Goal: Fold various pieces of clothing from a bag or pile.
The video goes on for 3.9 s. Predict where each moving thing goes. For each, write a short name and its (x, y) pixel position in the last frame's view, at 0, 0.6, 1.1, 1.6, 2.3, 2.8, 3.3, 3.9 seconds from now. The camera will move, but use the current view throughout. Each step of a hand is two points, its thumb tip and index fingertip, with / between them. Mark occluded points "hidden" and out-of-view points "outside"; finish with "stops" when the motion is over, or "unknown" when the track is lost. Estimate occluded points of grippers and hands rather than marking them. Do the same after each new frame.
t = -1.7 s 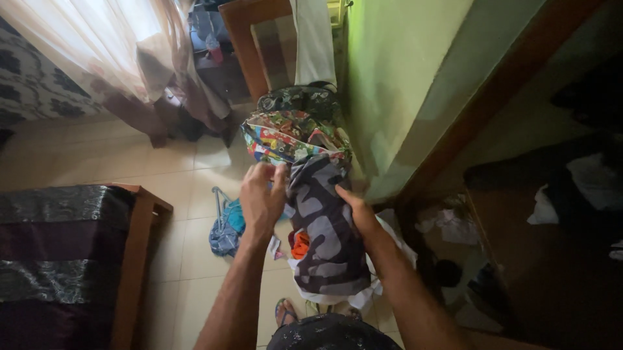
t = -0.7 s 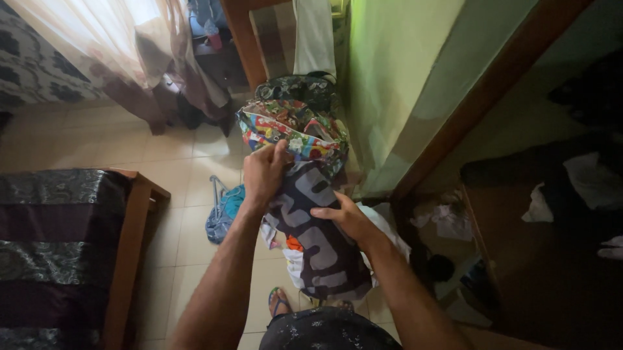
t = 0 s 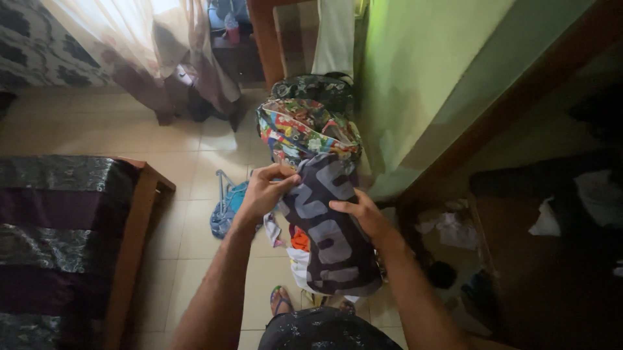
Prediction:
dark garment with grey lettering: (331, 224) (304, 219) (288, 217) (281, 208) (287, 196) (311, 176) (348, 195) (381, 200)
left hand: (294, 175)/(293, 177) (268, 164)/(268, 161) (260, 154)/(255, 163) (265, 178)/(276, 197) (279, 179)/(294, 182) (298, 172)/(308, 166) (337, 205)/(346, 205) (379, 212)/(386, 207)
right hand: (334, 204)/(326, 195) (302, 199)/(296, 190) (288, 200)/(287, 187) (288, 179)/(283, 178) (290, 184)/(310, 171) (326, 222)/(343, 198) (368, 222)/(393, 202) (391, 205)/(411, 186)

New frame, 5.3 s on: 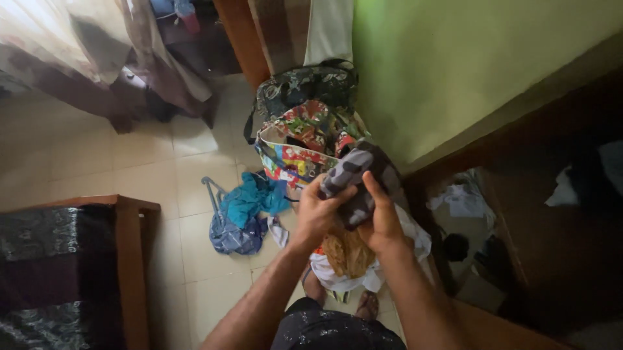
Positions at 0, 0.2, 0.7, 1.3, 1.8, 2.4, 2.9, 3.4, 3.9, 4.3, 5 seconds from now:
dark garment with grey lettering: (356, 180) (361, 171) (376, 159) (319, 137) (315, 153) hidden hidden hidden hidden hidden hidden
tan shirt: (348, 253) (348, 253) (348, 253) (348, 253) (348, 253) (348, 253) (348, 253) (348, 253) (348, 253) (348, 253) (354, 223)
colorful patterned tote bag: (307, 144) (307, 144) (320, 152) (326, 151) (321, 148) (317, 135) (318, 148) stops
left hand: (351, 190)/(345, 182) (343, 176)/(339, 174) (304, 152)/(311, 144) (302, 116)/(322, 88) (298, 112)/(319, 86) (309, 147)/(311, 140) (339, 213)/(339, 207) (347, 209)/(346, 194) (351, 191)/(346, 180) (374, 294)/(375, 290) (366, 290)/(364, 291)
right hand: (376, 181)/(365, 178) (369, 167)/(361, 162) (376, 149)/(380, 145) (320, 144)/(333, 131) (306, 156)/(313, 155) (326, 163)/(329, 166) (344, 204)/(346, 193) (394, 277)/(393, 269) (440, 310)/(437, 305) (400, 300)/(399, 299) (341, 248)/(343, 236)

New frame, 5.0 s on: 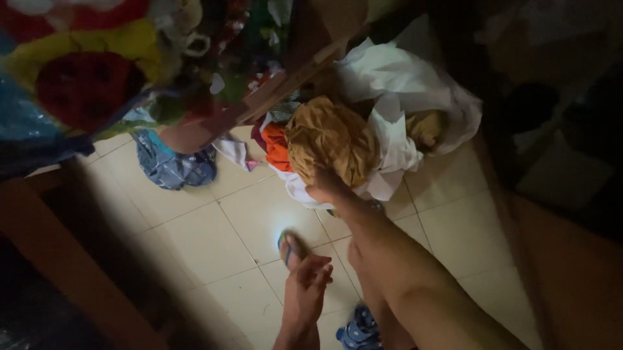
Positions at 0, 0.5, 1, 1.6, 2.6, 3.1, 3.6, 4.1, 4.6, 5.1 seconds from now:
tan shirt: (331, 142) (313, 168) (186, 305) outside outside hidden hidden outside outside hidden
left hand: (328, 266)/(329, 263) (283, 266)/(288, 261) (250, 261)/(243, 232) (171, 261)/(201, 260) (54, 307)/(69, 289) outside/(233, 328) (114, 269)/(123, 252) outside unknown
right hand: (310, 186)/(314, 166) (306, 214)/(301, 204) (335, 347)/(300, 323) unknown

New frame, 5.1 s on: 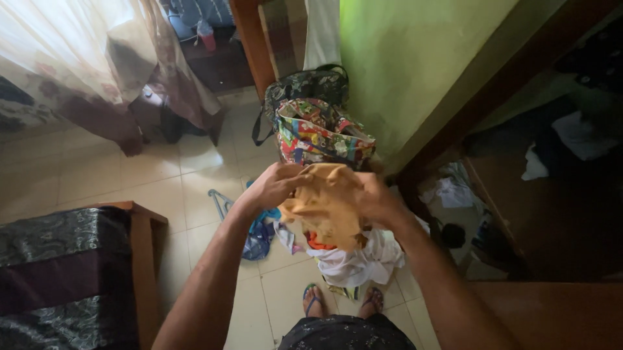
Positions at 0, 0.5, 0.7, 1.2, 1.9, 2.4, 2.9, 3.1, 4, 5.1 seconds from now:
tan shirt: (326, 204) (343, 203) (343, 210) (366, 202) (353, 192) (367, 191) (320, 210) (338, 202) (357, 195) (334, 179)
left hand: (309, 178)/(304, 185) (323, 159)/(316, 170) (320, 191)/(315, 200) (342, 257)/(342, 245) (235, 183)/(249, 176) (278, 181)/(288, 175) (232, 162)/(231, 140) (239, 181)/(250, 190) (225, 167)/(232, 174) (199, 116)/(207, 124)
right hand: (334, 195)/(330, 186) (366, 157)/(367, 177) (392, 144)/(376, 161) (384, 166)/(370, 152) (466, 119)/(444, 123) (466, 136)/(430, 133) (409, 189)/(395, 190) (406, 187)/(395, 190) (471, 150)/(454, 153) (464, 175)/(465, 168)

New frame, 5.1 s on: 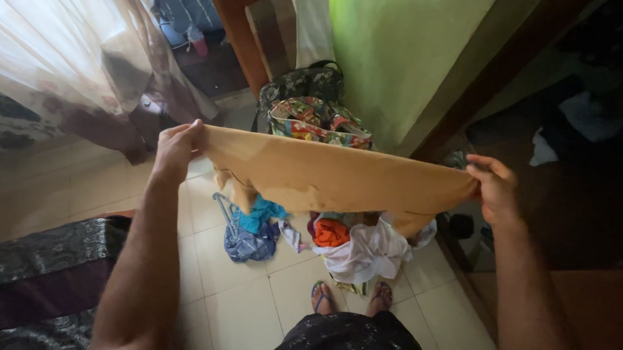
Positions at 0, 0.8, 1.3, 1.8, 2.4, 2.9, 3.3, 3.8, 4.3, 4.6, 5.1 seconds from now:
tan shirt: (336, 178) (346, 171) (328, 181) (322, 155) (339, 176) (379, 195) (400, 180) (420, 161) (434, 182) (445, 171) (434, 171)
left hand: (199, 121)/(208, 129) (205, 113)/(211, 113) (181, 113)/(193, 115) (164, 105)/(170, 108) (230, 165)/(230, 162) (322, 217)/(324, 231) (365, 167)/(363, 168) (390, 168)/(390, 169) (374, 144)/(374, 142) (446, 183)/(419, 162) (435, 182)/(428, 173)
right hand: (471, 168)/(471, 160) (498, 148)/(505, 138) (461, 184)/(462, 163) (466, 151)/(463, 149) (431, 107)/(422, 105) (396, 114)/(396, 124) (443, 111)/(445, 118) (471, 114)/(467, 124) (464, 125)/(467, 136) (458, 135)/(458, 142) (474, 122)/(466, 129)

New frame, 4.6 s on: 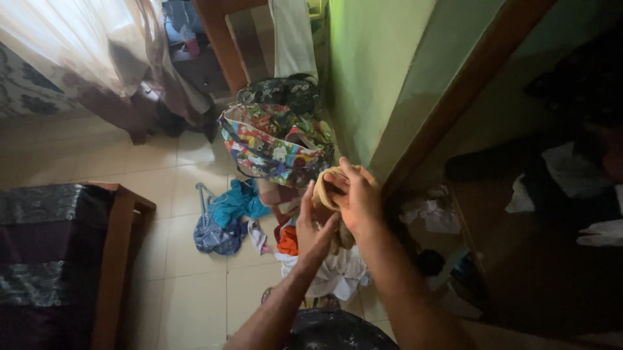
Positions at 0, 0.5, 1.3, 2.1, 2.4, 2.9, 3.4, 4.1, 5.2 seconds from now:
tan shirt: (329, 194) (325, 194) (324, 199) (317, 198) (331, 200) (362, 212) (348, 222) (319, 201) (297, 206)
left hand: (328, 207)/(306, 182) (323, 204)/(321, 195) (311, 159)/(317, 165) (287, 153)/(295, 166) (300, 190)/(285, 186) (330, 215)/(328, 208) (322, 197)/(334, 197) (302, 158)/(324, 166) (268, 144)/(290, 144)
right hand: (345, 162)/(346, 169) (369, 151)/(362, 157) (357, 157)/(348, 161) (363, 170)/(361, 172) (365, 161)/(365, 164) (381, 153)/(371, 153) (388, 175)/(390, 169) (328, 214)/(323, 211) (326, 199)/(308, 198)

